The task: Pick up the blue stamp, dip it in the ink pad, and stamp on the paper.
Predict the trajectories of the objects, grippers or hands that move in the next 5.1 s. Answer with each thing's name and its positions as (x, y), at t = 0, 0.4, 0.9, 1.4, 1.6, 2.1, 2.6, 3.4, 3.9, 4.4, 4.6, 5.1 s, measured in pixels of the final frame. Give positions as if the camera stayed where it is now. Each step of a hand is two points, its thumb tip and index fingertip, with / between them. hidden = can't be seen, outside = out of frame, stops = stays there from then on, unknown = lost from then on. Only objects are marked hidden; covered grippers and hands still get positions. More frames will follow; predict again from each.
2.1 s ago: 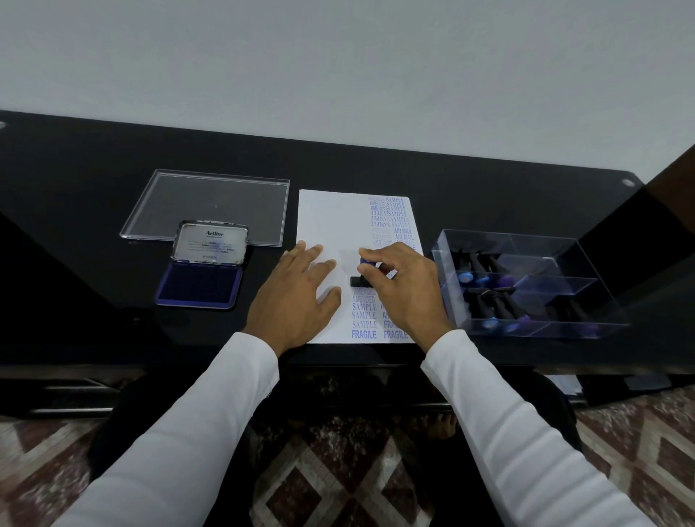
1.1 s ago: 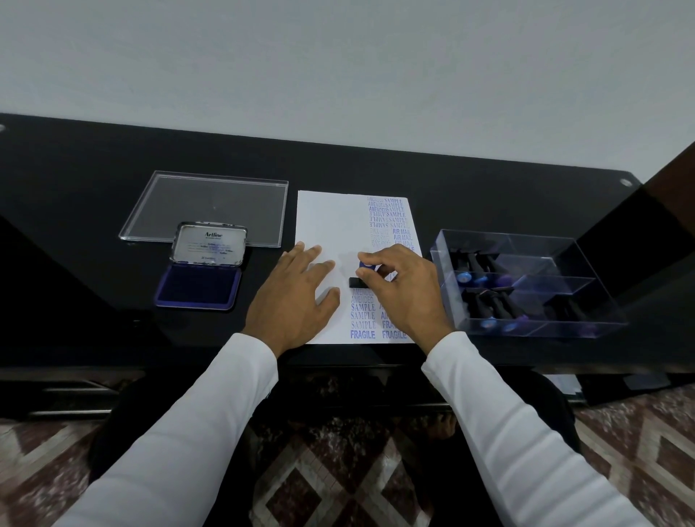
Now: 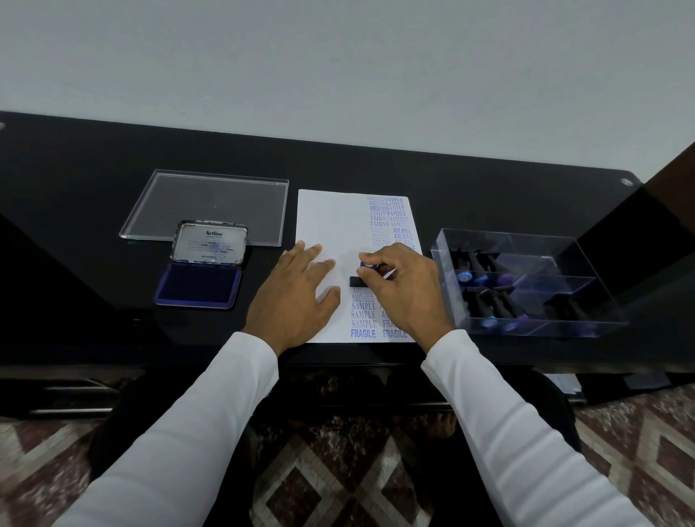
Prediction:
blue-topped black rubber stamp: (369, 275) (368, 276) (369, 276) (368, 275) (369, 275) (375, 269) (390, 273) (395, 274) (462, 267) (576, 285) (595, 295) (580, 303)
left hand: (338, 284)/(331, 254) (339, 283)/(331, 255) (337, 284)/(331, 256) (337, 283)/(331, 256) (337, 284)/(331, 257) (336, 284)/(331, 257) (336, 284)/(331, 257) (336, 284)/(330, 257) (410, 279)/(400, 243) (500, 289)/(494, 252) (536, 296)/(529, 258) (551, 303)/(544, 271)
right hand: (363, 267)/(364, 258) (363, 264)/(364, 258) (363, 264)/(364, 260) (363, 263)/(364, 258) (364, 262)/(364, 257) (377, 259)/(378, 246) (411, 262)/(408, 249) (414, 262)/(413, 249) (486, 259)/(486, 246) (598, 282)/(602, 272) (614, 298)/(617, 285) (582, 307)/(591, 306)

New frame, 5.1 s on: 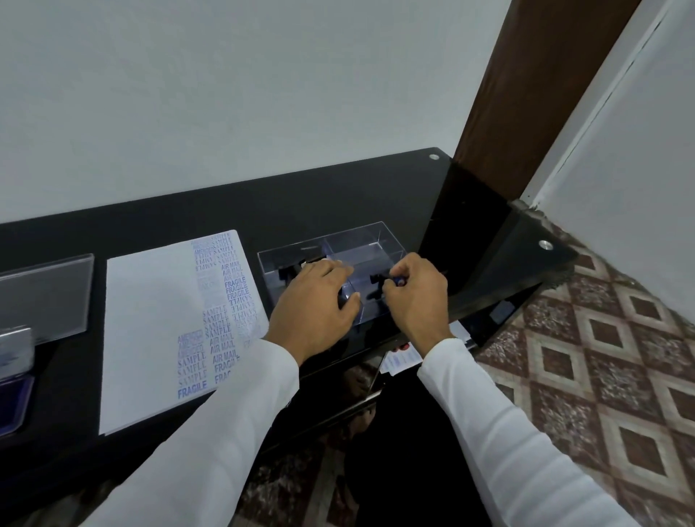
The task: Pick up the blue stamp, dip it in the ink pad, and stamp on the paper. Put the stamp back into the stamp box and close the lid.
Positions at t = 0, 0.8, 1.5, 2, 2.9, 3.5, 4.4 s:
blue-topped black rubber stamp: (387, 279) (372, 287) hidden hidden hidden hidden hidden
left hand: (356, 290)/(349, 263) (354, 292)/(347, 265) (355, 290)/(347, 268) (327, 290)/(322, 265) (23, 377)/(4, 344) outside outside
right hand: (391, 282)/(393, 279) (384, 280)/(388, 270) (371, 277)/(376, 295) (353, 281)/(357, 271) (52, 359)/(75, 322) outside outside

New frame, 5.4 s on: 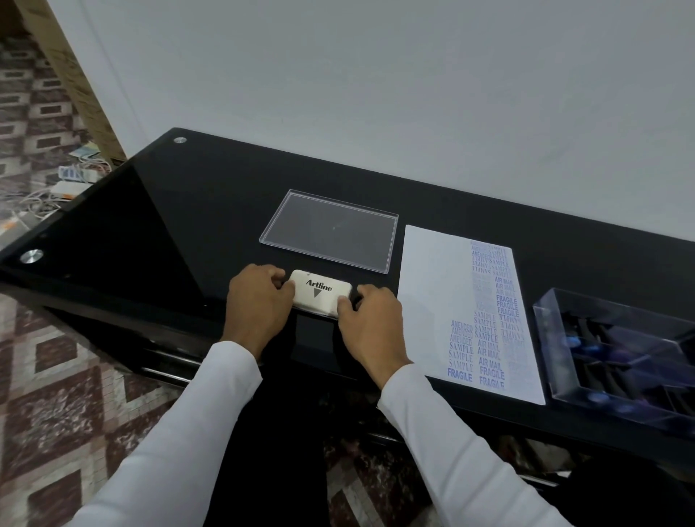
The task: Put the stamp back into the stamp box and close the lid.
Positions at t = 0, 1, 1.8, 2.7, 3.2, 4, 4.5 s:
Artline ink pad: (319, 293) (360, 293) (597, 321) (634, 329) (625, 332) (625, 335) (624, 339)
left hand: (288, 277)/(281, 270) (341, 276)/(335, 276) (622, 313)/(611, 313) (679, 325)/(657, 313) (678, 329)/(659, 314) (651, 334)/(658, 334) (647, 338)/(629, 337)
right hand: (346, 295)/(352, 306) (389, 291)/(394, 297) (689, 341)/(676, 354) outside outside/(692, 357) outside/(694, 373) outside/(690, 374)

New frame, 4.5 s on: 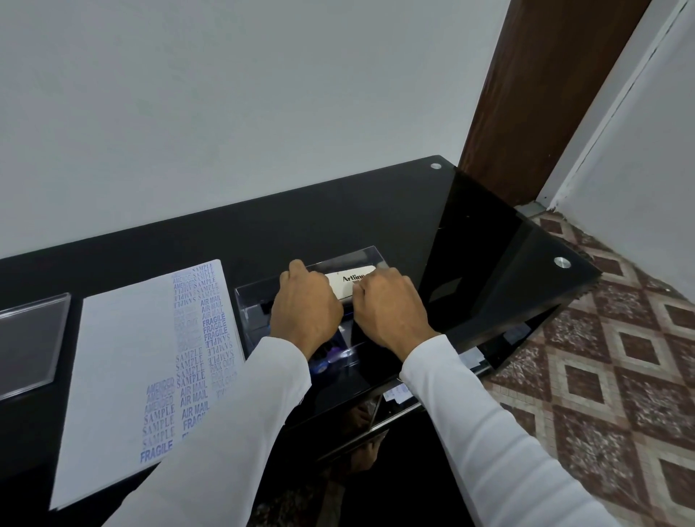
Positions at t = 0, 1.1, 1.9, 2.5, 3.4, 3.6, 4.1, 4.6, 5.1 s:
clear plastic lid: (12, 351) (12, 351) (12, 351) (27, 351) (29, 371) (26, 380) (103, 360) (229, 323) (321, 304)
left hand: (322, 289)/(317, 293) (213, 326)/(208, 304) outside outside outside outside outside (136, 341)/(106, 311) (268, 321)/(248, 292)
right hand: (361, 281)/(366, 297) (257, 313)/(268, 286) outside outside/(1, 339) outside/(2, 349) (8, 353)/(12, 336) (118, 335)/(125, 307) (272, 300)/(267, 305) (380, 280)/(369, 275)

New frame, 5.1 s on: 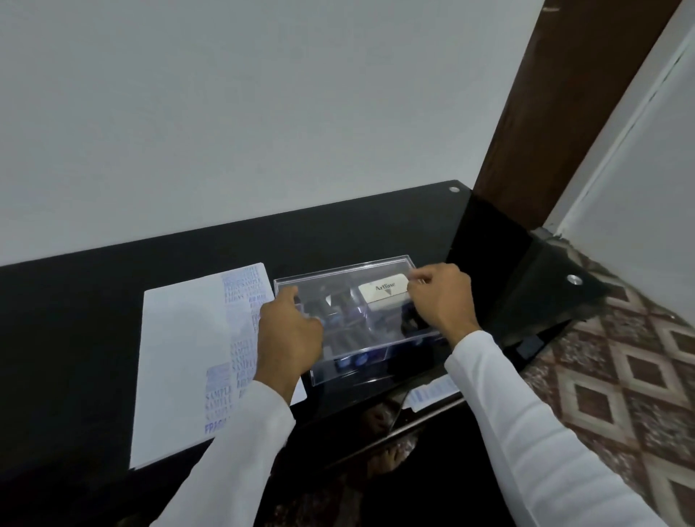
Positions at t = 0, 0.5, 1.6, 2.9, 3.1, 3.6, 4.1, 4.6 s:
Artline ink pad: (386, 291) (386, 291) (386, 291) (342, 214) (338, 209) (334, 201) stops
clear plastic lid: (353, 308) (362, 305) (363, 305) (320, 214) (317, 208) (313, 200) stops
clear plastic stamp box: (364, 324) (364, 324) (363, 317) (323, 227) (319, 221) (316, 212) stops
left hand: (320, 313)/(302, 288) (328, 315)/(319, 293) (371, 353)/(323, 298) (320, 244)/(287, 216) (316, 235)/(284, 209) (313, 226)/(281, 204) (308, 235)/(272, 201) (254, 303)/(221, 267)
right hand: (419, 283)/(408, 279) (437, 281)/(419, 283) (406, 345)/(413, 278) (350, 239)/(361, 207) (344, 231)/(356, 201) (340, 224)/(352, 195) (340, 229)/(354, 194) (294, 292)/(320, 248)

